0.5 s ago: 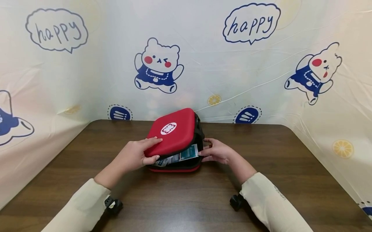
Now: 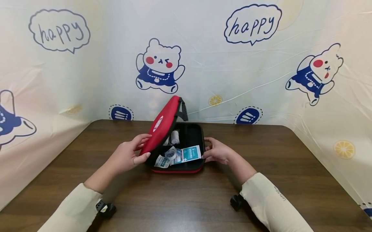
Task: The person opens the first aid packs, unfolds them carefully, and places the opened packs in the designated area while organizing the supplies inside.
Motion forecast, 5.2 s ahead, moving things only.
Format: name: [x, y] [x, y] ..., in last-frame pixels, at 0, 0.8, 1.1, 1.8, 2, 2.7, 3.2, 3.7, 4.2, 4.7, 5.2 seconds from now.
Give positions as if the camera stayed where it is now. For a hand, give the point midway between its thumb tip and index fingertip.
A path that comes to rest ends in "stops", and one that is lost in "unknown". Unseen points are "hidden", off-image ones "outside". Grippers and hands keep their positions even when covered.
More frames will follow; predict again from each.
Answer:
red first aid case: [173, 142] [162, 142] [165, 144] [175, 149] [178, 150] stops
wrapped white gauze roll: [167, 140] [167, 140] [167, 140] [167, 140] [167, 140] [167, 140] [167, 140] [167, 140] [167, 140] [167, 140] [194, 140]
left hand: [144, 146] [117, 140] [108, 140] [110, 154] [114, 157] [118, 149] [141, 145] [159, 140] [175, 136] [186, 136] [190, 137]
right hand: [198, 148] [207, 148] [212, 149] [225, 149] [228, 150] stops

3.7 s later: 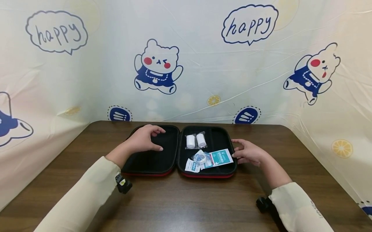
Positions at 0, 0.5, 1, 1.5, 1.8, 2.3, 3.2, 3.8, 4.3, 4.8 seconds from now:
wrapped white gauze roll: [191, 141] [191, 141] [191, 141] [191, 142] [191, 143] [190, 141] [171, 136] [155, 132] [142, 129] [135, 137]
left hand: [157, 140] [173, 137] [184, 137] [189, 138] [190, 140] [187, 142] [165, 132] [148, 128] [134, 127] [129, 135]

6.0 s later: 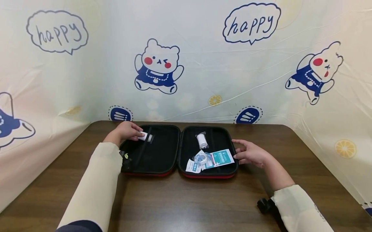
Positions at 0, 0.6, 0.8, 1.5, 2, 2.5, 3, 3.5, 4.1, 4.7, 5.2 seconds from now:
wrapped white gauze roll: [145, 137] [154, 135] stops
wrapped white gauze roll: [202, 140] [202, 140] [202, 140] [202, 140] [202, 140] [202, 140] [202, 140] [204, 141] [202, 140] [196, 137] [184, 135]
left hand: [137, 134] [142, 134] [143, 134] [145, 127] [161, 128] [183, 131] [196, 131] [201, 133] [199, 136] [193, 132] [180, 129]

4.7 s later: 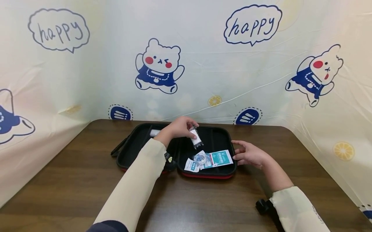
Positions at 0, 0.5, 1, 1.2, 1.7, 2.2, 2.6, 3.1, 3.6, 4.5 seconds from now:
wrapped white gauze roll: [195, 137] [184, 135] [171, 131] [165, 130] [154, 129] [144, 129] [138, 132] [133, 137] [133, 143] [143, 143]
left hand: [192, 132] [180, 129] [166, 124] [160, 124] [149, 123] [138, 123] [131, 127] [126, 131] [127, 138] [134, 139]

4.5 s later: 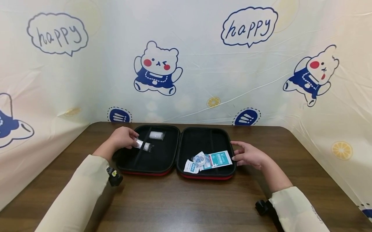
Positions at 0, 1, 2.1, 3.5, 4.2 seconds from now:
wrapped white gauze roll: [142, 145] [153, 145] stops
left hand: [133, 141] [137, 140] [161, 139] [194, 160] [197, 160]

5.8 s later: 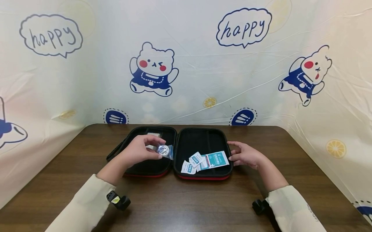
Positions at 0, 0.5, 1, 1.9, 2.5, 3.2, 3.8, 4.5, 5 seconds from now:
tape roll in clear wrapper: [164, 151] [152, 153] [137, 152] [125, 155] [131, 158] [140, 159] stops
left hand: [157, 150] [144, 152] [129, 149] [118, 154] [125, 157] [129, 159] [127, 156] stops

